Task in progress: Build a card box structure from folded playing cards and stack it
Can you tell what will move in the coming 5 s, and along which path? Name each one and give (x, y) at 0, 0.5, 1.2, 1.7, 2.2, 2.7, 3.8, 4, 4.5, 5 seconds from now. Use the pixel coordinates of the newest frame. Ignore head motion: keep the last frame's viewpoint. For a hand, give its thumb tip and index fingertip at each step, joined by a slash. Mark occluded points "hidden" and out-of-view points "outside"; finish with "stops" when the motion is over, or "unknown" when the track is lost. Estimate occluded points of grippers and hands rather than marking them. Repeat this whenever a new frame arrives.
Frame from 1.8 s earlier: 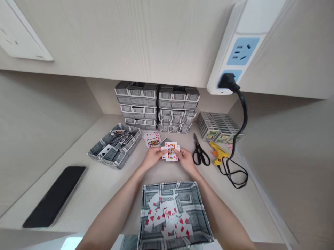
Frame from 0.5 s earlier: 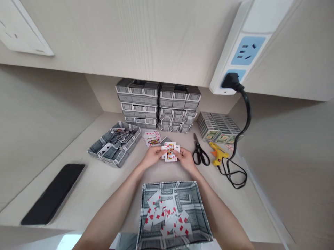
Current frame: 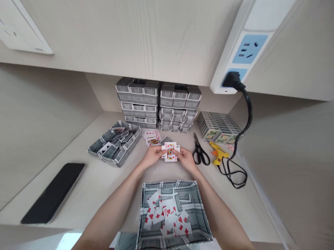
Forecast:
left hand: (168, 151)/(168, 153) (168, 153)/(168, 155) (167, 151)/(168, 154) (170, 151)/(169, 154) (167, 148)/(165, 154) (166, 146)/(167, 157) (170, 150)/(166, 157) (170, 149)/(166, 156) (173, 154)/(170, 160) (174, 155)/(169, 162)

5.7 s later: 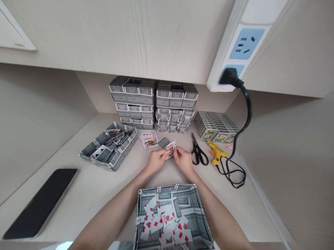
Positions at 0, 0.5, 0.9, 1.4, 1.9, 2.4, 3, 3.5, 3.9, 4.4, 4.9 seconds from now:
red face playing card: (170, 149) (169, 149) (168, 147) (166, 146) (171, 150) (171, 152) (168, 153) (168, 154) (168, 154) (168, 157) (167, 158)
left hand: (170, 152)/(165, 160) (169, 151)/(164, 159) (167, 149)/(165, 156) (166, 147)/(162, 156) (170, 150)/(170, 155) (170, 151)/(167, 159) (166, 148)/(166, 147) (165, 149)/(164, 148) (165, 149)/(163, 149) (163, 150)/(165, 150) (163, 151)/(166, 153)

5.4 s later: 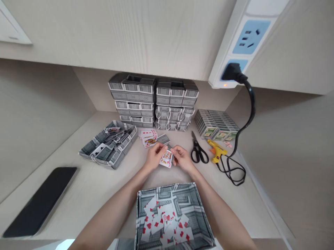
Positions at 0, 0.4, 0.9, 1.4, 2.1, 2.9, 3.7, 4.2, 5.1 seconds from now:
red face playing card: (166, 158) (166, 159) (167, 161) (165, 162) (167, 153) (167, 148) (168, 152) (165, 153) (167, 155)
black spade playing card: hidden hidden hidden hidden (166, 149) (169, 155) (167, 159) stops
left hand: (166, 148)/(165, 151) (166, 149)/(164, 155) (168, 150)/(166, 157) (168, 150)/(163, 158) (169, 152)/(162, 154) (168, 150)/(164, 151) (164, 148)/(166, 148) (160, 150)/(160, 154) (163, 150)/(166, 150)

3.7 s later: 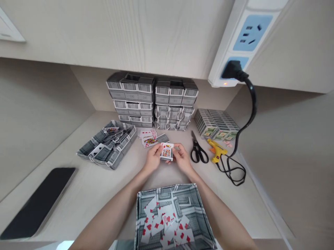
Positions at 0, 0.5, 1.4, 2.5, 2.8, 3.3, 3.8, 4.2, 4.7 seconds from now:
black spade playing card: (166, 158) (165, 160) (167, 159) (166, 156) (167, 155) (167, 153) (168, 152) (169, 152) (170, 146)
left hand: (163, 147)/(165, 148) (159, 149)/(160, 153) (162, 150)/(165, 150) (168, 148)/(166, 152) (168, 149)/(168, 153) (167, 147)/(169, 152) (166, 147)/(163, 157) (167, 148)/(169, 146) (167, 149)/(167, 151)
right hand: (172, 149)/(172, 148) (169, 151)/(170, 149) (171, 151)/(172, 150) (169, 150)/(166, 152) (168, 152)/(165, 153) (167, 153)/(163, 153) (166, 155)/(164, 159) (170, 149)/(169, 154) (170, 148)/(170, 148)

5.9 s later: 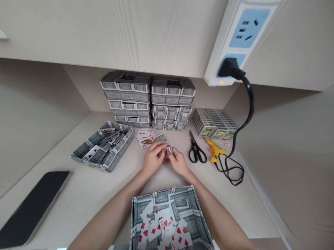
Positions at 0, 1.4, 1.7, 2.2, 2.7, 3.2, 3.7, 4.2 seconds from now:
red face playing card: (167, 151) (153, 140) (161, 143) (165, 149) (167, 151) (167, 151) (168, 153) (169, 153)
left hand: (164, 150)/(168, 145) (154, 145)/(155, 142) (158, 146)/(157, 144) (169, 157)/(166, 156) (169, 159)/(168, 146) stops
right hand: (168, 152)/(166, 152) (173, 147)/(168, 149) (180, 145)/(173, 144) (173, 148)/(169, 145) (175, 147)/(171, 144) (172, 148)/(170, 144) (171, 150)/(170, 145) (170, 152)/(171, 146)

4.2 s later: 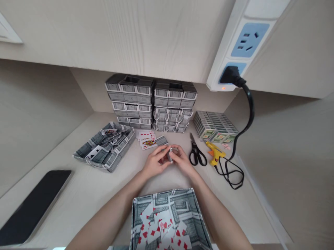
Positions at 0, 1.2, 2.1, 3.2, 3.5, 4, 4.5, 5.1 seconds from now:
red face playing card: (169, 155) (171, 156) (172, 154) (167, 147) (168, 150) stops
black spade playing card: (171, 154) (174, 155) (174, 153) (172, 147) (172, 150) stops
left hand: (170, 162)/(171, 147) (174, 164)/(174, 148) (174, 163)/(173, 146) (168, 155)/(164, 142) (167, 157)/(168, 145) stops
right hand: (171, 154)/(171, 148) (174, 152)/(169, 151) (172, 154)/(169, 151) (176, 148)/(174, 145) (174, 150)/(173, 149) (175, 150)/(171, 149) (175, 150)/(174, 154) (173, 152)/(173, 155)

